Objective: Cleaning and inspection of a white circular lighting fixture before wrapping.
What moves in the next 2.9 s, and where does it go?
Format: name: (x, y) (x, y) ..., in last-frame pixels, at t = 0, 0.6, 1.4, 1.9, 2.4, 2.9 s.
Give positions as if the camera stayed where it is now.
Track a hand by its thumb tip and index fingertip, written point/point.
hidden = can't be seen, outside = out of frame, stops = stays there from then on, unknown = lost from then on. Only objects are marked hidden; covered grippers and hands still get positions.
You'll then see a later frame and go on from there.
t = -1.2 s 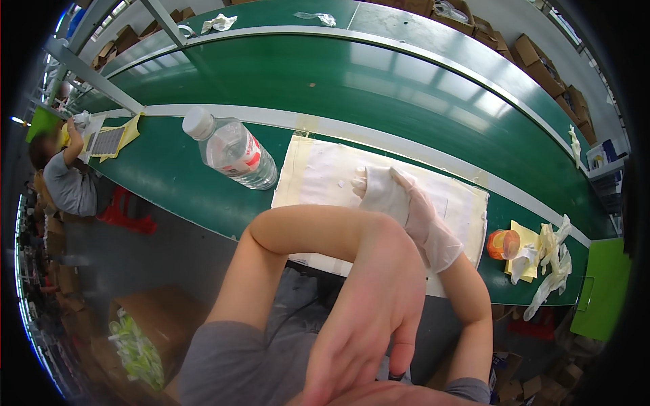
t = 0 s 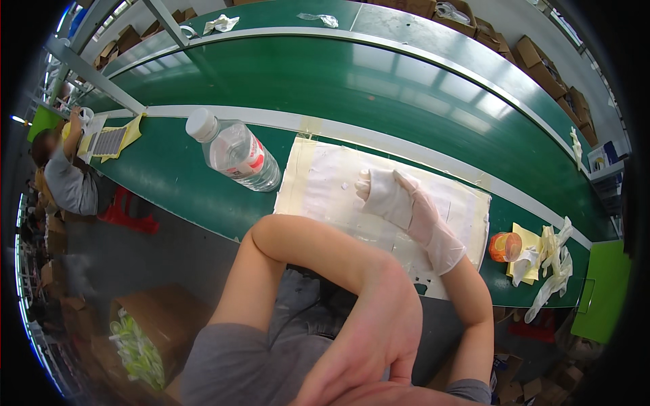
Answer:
left hand: (320, 392)/outside outside (406, 385)/outside (407, 384)/outside outside outside

